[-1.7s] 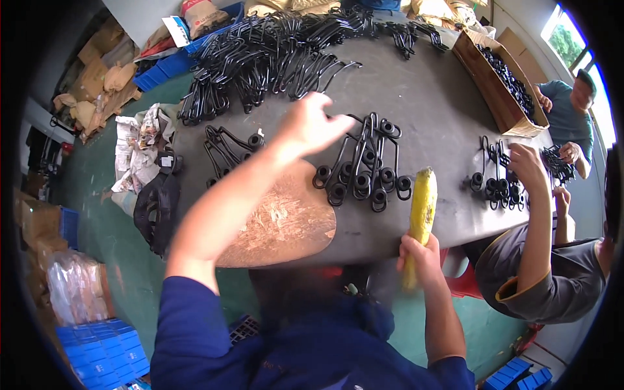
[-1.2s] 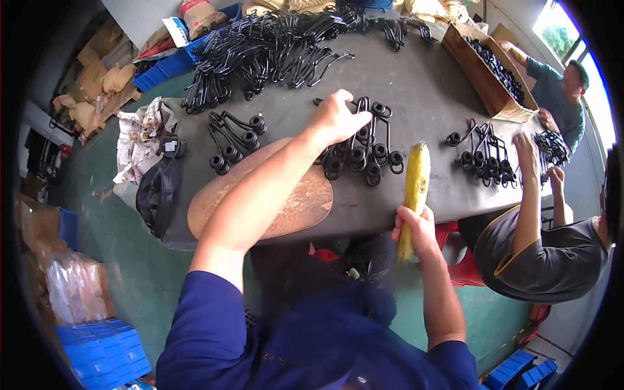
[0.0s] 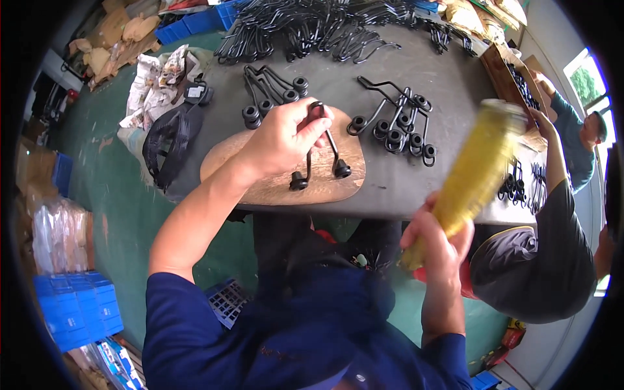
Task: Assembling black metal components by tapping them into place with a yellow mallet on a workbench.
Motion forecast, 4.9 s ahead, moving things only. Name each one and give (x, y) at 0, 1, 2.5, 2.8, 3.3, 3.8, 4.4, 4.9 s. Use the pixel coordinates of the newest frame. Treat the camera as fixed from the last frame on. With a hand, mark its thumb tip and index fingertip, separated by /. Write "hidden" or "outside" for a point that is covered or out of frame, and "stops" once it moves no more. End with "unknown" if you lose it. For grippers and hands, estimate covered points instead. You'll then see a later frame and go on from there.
yellow mallet: (468, 183) (399, 205) (431, 192) (433, 192) (434, 192) stops
black wire hook with two rollers: (321, 148) (303, 131) hidden hidden hidden hidden hidden hidden
black wire hook with two rollers: hidden hidden (371, 118) (403, 99) (386, 126) (354, 127) (370, 155) (325, 155)
black wire hook with two rollers: hidden hidden (398, 116) (418, 116) (397, 135) (377, 145) (379, 155) (379, 155)
left hand: (327, 122)/(329, 123) (310, 90)/(310, 97) (378, 83)/(378, 83) (423, 62)/(422, 59) (416, 85)/(417, 83) (338, 91)/(341, 90) (348, 143)/(352, 139) (335, 124)/(342, 129)
right hand: (422, 215)/(426, 202) (376, 241)/(381, 231) (415, 204)/(414, 208) (418, 203)/(415, 207) stops

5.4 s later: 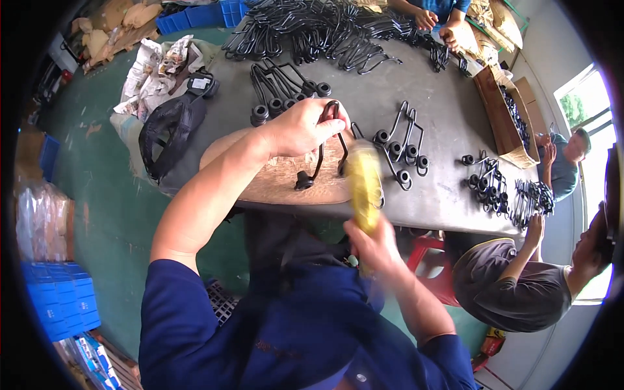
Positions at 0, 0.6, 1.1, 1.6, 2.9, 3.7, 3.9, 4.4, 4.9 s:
yellow mallet: (367, 200) (336, 219) (427, 199) (426, 199) (472, 226) (370, 213) (411, 199) (418, 201) (419, 201)
black wire hook with two rollers: (330, 148) (326, 137) (286, 75) (286, 82) hidden hidden hidden hidden hidden
black wire hook with two rollers: (373, 161) (373, 161) (373, 161) (373, 161) (320, 153) (305, 142) (286, 82) (255, 93) hidden
left hand: (343, 123)/(341, 129) (338, 119)/(339, 123) (273, 37)/(275, 41) (296, 56)/(286, 58) (322, 132)/(324, 122) (307, 101)/(309, 102) (276, 42)/(278, 45) (254, 63)/(245, 61) (399, 115)/(386, 102)
right hand: (358, 228)/(361, 228) (338, 265)/(341, 254) (416, 206)/(414, 212) (413, 208)/(411, 211) (393, 225)/(399, 212) (358, 249)/(362, 240) (394, 216)/(398, 217) (401, 211)/(400, 214) unknown

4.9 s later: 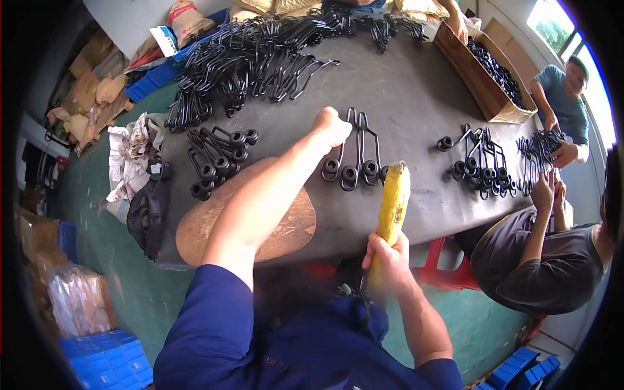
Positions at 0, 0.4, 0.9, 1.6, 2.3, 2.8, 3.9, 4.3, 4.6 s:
yellow mallet: (390, 221) (391, 222) (407, 291) (296, 279) (389, 221) (389, 220) (373, 365) (315, 248) (285, 274)
black wire hook with two rollers: (344, 148) (302, 202) (248, 235) (249, 230) (216, 156) hidden hidden hidden hidden
black wire hook with two rollers: (370, 149) (370, 149) (370, 149) (370, 149) (370, 149) (362, 153) (232, 228) (230, 229) (239, 221)
left hand: (351, 126)/(336, 115) (303, 173)/(309, 168) (261, 193)/(261, 196) (254, 172)/(252, 181) (194, 126)/(189, 134) (367, 119)/(360, 129) (245, 189)/(252, 193) (249, 187)/(248, 195) (251, 176)/(249, 187)

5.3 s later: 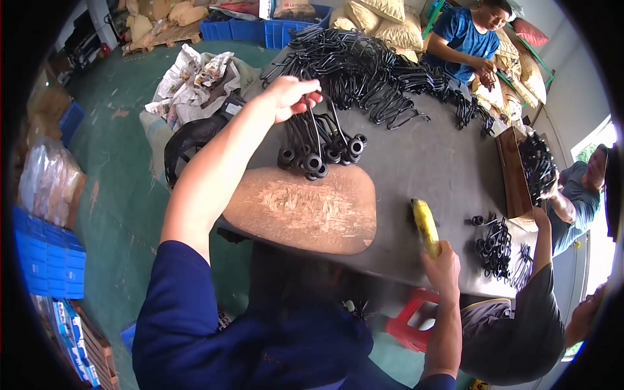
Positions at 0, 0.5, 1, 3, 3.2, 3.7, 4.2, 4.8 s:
yellow mallet: (428, 232) (425, 222) (421, 209) hidden hidden (430, 237) (426, 250) (425, 248)
left hand: (319, 83)/(317, 92) (305, 97)/(286, 93) (318, 119)/(318, 135) (219, 378)/(231, 382) (208, 332)/(208, 334) (212, 233)/(214, 247) (458, 220)/(463, 189) (481, 188)/(477, 187)
right hand: (424, 255)/(437, 248) (388, 164)/(393, 155) (355, 127)/(356, 122) (293, 212)/(279, 192) (334, 217)/(321, 194) (424, 259)/(439, 243) (418, 266)/(435, 253) (493, 197)/(489, 204)

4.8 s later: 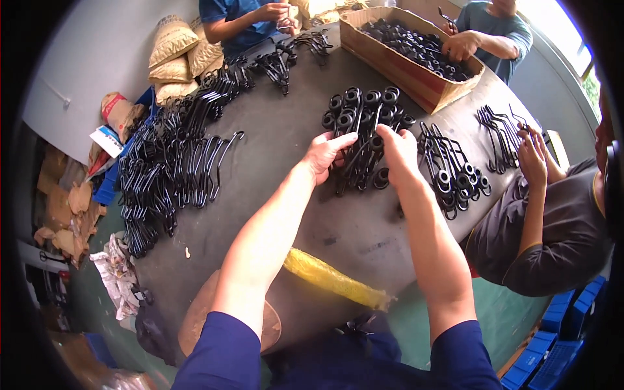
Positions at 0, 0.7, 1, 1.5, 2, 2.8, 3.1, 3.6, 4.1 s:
yellow mallet: (336, 280) (336, 280) (336, 280) (335, 271) (356, 327) outside outside (275, 348) (322, 380)
bunch of black wire hooks with rollers: (363, 136) (253, 204) (249, 231) stops
black wire hook with two rollers: hidden hidden hidden (228, 215) (193, 235) (223, 338) (222, 333) (218, 326) (223, 330)
left hand: (354, 135)/(352, 135) (230, 215)/(247, 185) (225, 232)/(244, 205) (209, 209)/(207, 215) (164, 224)/(165, 222) (208, 328)/(206, 324) (205, 321)/(201, 317) (201, 313)/(200, 313) (203, 316)/(201, 319)
right hand: (378, 126)/(387, 131) (242, 233)/(253, 218) (240, 283)/(246, 258) (361, 292)/(359, 270) (350, 344)/(349, 340) outside outside/(287, 388) (281, 367)/(283, 356) (288, 386)/(286, 375)

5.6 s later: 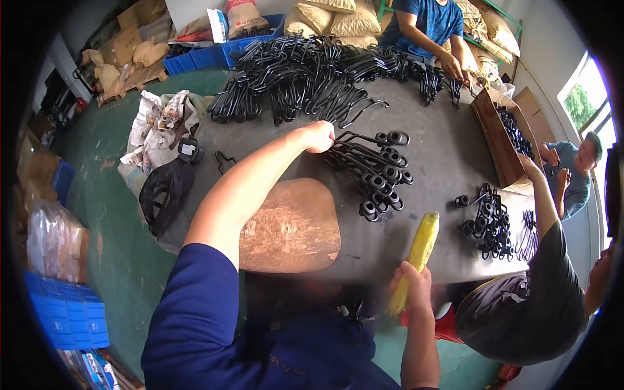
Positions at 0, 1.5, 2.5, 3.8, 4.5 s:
yellow mallet: (415, 261) (361, 267) (409, 264) stops
black wire hook with two rollers: (359, 144) (220, 265) (244, 160) (266, 173) (266, 173)
black wire hook with two rollers: hidden hidden hidden (370, 131) (357, 145)
left hand: (330, 143)/(330, 140) (295, 199)/(285, 202) (221, 126)/(222, 131) (353, 142)/(361, 118) (324, 164)/(332, 132)
right hand: (405, 262)/(403, 266) (341, 296)/(348, 283) (395, 269)/(397, 269) (390, 269)/(390, 271) (393, 266)/(392, 269)

